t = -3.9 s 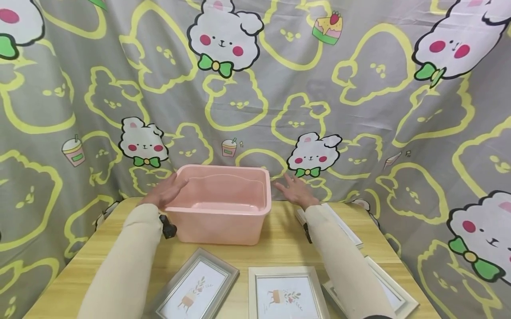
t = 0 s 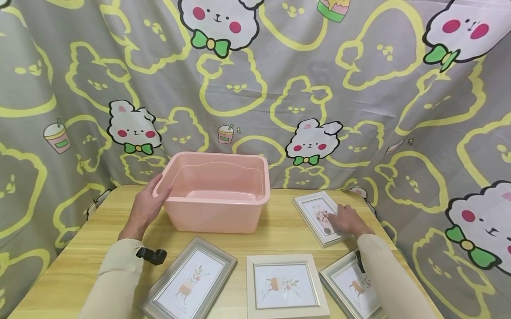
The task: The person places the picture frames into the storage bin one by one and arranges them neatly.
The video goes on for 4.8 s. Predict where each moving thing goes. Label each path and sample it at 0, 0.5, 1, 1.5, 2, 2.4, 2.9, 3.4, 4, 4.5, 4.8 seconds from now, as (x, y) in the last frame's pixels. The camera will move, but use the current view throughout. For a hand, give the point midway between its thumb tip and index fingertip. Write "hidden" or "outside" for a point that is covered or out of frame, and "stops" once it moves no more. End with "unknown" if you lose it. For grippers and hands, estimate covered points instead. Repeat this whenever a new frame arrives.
white picture frame with pink flower print: (322, 217) (322, 217) (322, 217) (322, 217) (322, 217) (324, 218) (324, 217) (324, 215) (325, 211) (325, 209) (323, 206)
right hand: (336, 212) (341, 215) (345, 222) (351, 226) (352, 226) (352, 224) (352, 220) (351, 217) (351, 210) (350, 204) (346, 203)

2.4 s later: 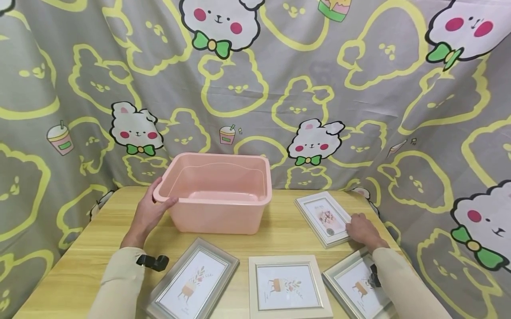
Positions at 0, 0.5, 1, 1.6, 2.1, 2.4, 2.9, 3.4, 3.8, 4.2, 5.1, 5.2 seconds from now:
white picture frame with pink flower print: (326, 218) (327, 217) (327, 216) (328, 212) (327, 209) (325, 207) (322, 207) (322, 207) (321, 208) (321, 208) (327, 207) (328, 207)
right hand: (355, 225) (354, 221) (354, 218) (353, 210) (352, 204) (349, 203) (343, 204) (344, 208) (337, 221) (338, 223) (350, 214) (350, 213)

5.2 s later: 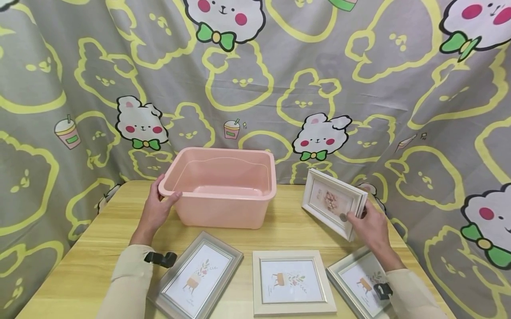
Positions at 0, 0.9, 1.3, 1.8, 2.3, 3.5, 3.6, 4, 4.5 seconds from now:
white picture frame with pink flower print: (333, 203) (337, 201) (338, 200) (338, 197) (337, 195) (330, 195) (330, 195) (327, 193) (324, 196)
right hand: (356, 209) (362, 194) (361, 190) (360, 181) (359, 176) (342, 169) (342, 169) (335, 166) (326, 167)

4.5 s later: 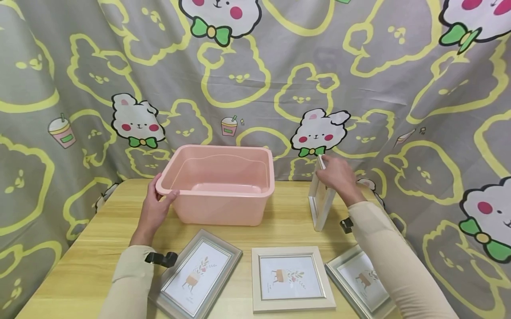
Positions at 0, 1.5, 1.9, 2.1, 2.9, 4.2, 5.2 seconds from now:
white picture frame with pink flower print: (323, 192) (315, 186) (312, 177) (312, 173) (310, 159) (301, 146) (282, 153)
right hand: (324, 163) (324, 154) (323, 146) (324, 141) (328, 127) (327, 118) (304, 126)

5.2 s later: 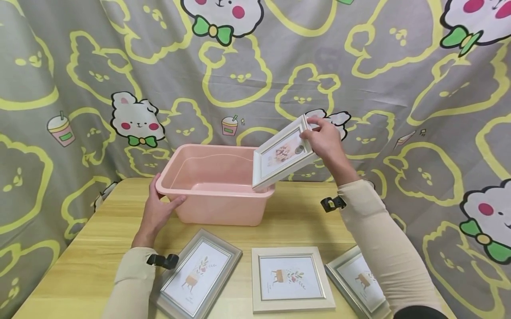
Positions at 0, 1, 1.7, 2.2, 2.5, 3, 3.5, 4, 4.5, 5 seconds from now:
white picture frame with pink flower print: (283, 153) (278, 159) (269, 166) (266, 168) (264, 171) stops
right hand: (306, 126) (292, 132) (279, 142) (272, 148) (271, 151) (268, 156) (268, 158) (267, 160) (266, 161) (273, 168)

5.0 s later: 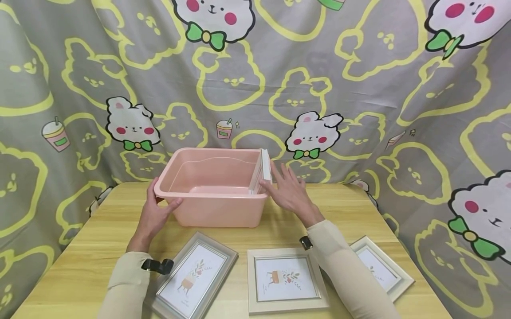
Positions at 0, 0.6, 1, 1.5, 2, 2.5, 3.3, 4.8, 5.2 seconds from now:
right hand: (267, 170) (278, 179) unknown

